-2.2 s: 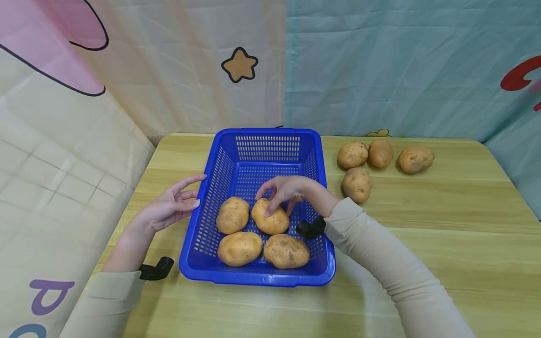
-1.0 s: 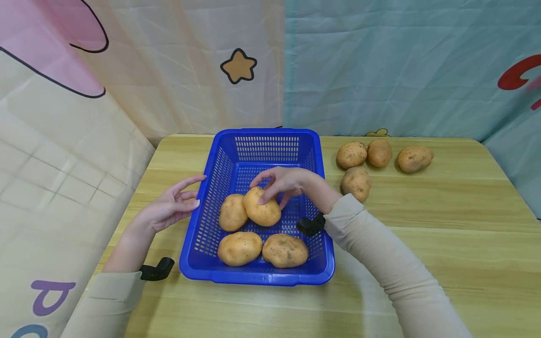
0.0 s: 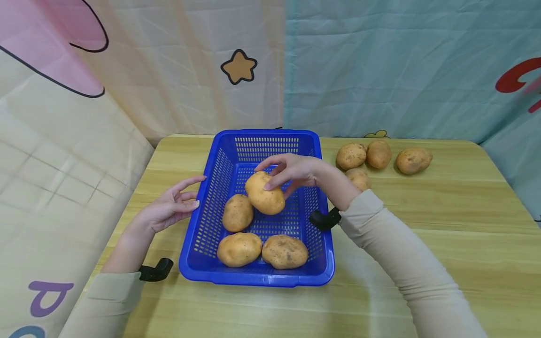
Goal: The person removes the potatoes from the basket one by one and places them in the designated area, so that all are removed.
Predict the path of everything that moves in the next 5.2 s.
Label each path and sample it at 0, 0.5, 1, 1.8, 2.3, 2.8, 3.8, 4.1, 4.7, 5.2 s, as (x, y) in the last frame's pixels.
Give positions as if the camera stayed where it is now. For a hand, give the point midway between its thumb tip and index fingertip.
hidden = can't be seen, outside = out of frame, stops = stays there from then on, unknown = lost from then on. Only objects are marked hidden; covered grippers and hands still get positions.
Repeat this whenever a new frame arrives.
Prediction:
round yellow potato: (265, 193) (269, 191) (281, 185) (301, 181) (314, 179) (330, 179) (362, 181) (371, 181) (385, 182) (390, 184)
right hand: (259, 180) (264, 177) (277, 171) (301, 165) (314, 163) (330, 165) (367, 166) (376, 167) (391, 169) (397, 171)

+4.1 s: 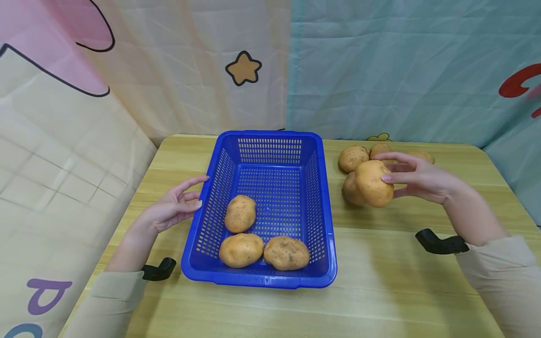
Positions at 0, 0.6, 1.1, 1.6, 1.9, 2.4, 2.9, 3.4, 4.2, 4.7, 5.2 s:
round yellow potato: (374, 183) (388, 185) (393, 187) (393, 188) (393, 190) (391, 192) (389, 190) stops
right hand: (379, 169) (394, 172) (400, 174) (402, 176) (402, 178) (399, 181) (397, 179) (397, 178) (401, 167) (369, 157) (331, 159)

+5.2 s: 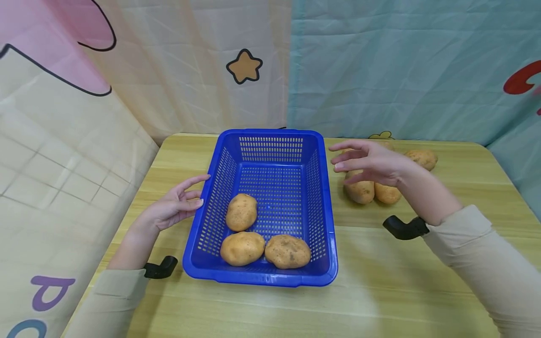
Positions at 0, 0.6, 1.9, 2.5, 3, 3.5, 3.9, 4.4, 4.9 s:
oval yellow potato: (242, 212) (242, 212) (242, 212) (242, 212) (238, 213) (238, 213) (236, 209) (235, 207) (241, 201)
right hand: (332, 157) (287, 165) (246, 194) (241, 200) (234, 201) (232, 201) (231, 196) (231, 193) (238, 186)

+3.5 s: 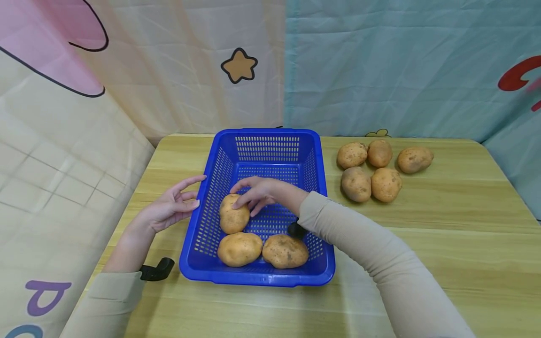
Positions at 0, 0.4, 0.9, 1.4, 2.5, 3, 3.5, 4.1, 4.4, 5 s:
oval yellow potato: (234, 213) (233, 209) (231, 208) (237, 202) (278, 181) (300, 177) (321, 176) (343, 178) (357, 180) (384, 183)
right hand: (229, 202) (228, 197) (227, 194) (234, 187) (278, 164) (302, 161) (323, 160) (348, 163) (364, 165) (394, 170)

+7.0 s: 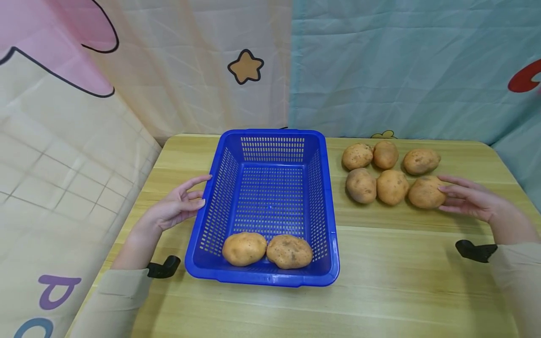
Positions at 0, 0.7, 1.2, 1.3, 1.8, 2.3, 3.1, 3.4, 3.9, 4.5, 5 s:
right hand: (444, 184) (450, 182) (459, 174) (457, 171) (422, 156) (359, 155) (284, 170) (266, 178) (253, 197) (263, 229) (275, 244)

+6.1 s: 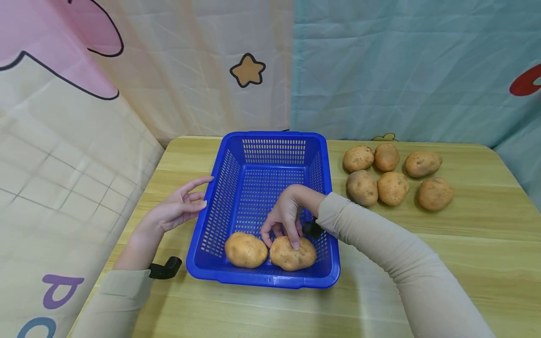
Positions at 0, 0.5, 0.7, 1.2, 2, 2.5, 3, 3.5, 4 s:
large potato with dark blemishes: (292, 253) (291, 253) (288, 253) (277, 245) (264, 223) (261, 208) (272, 197) (289, 188) (317, 193)
right hand: (283, 249) (279, 249) (277, 248) (268, 238) (258, 213) (257, 197) (270, 185) (290, 174) (320, 180)

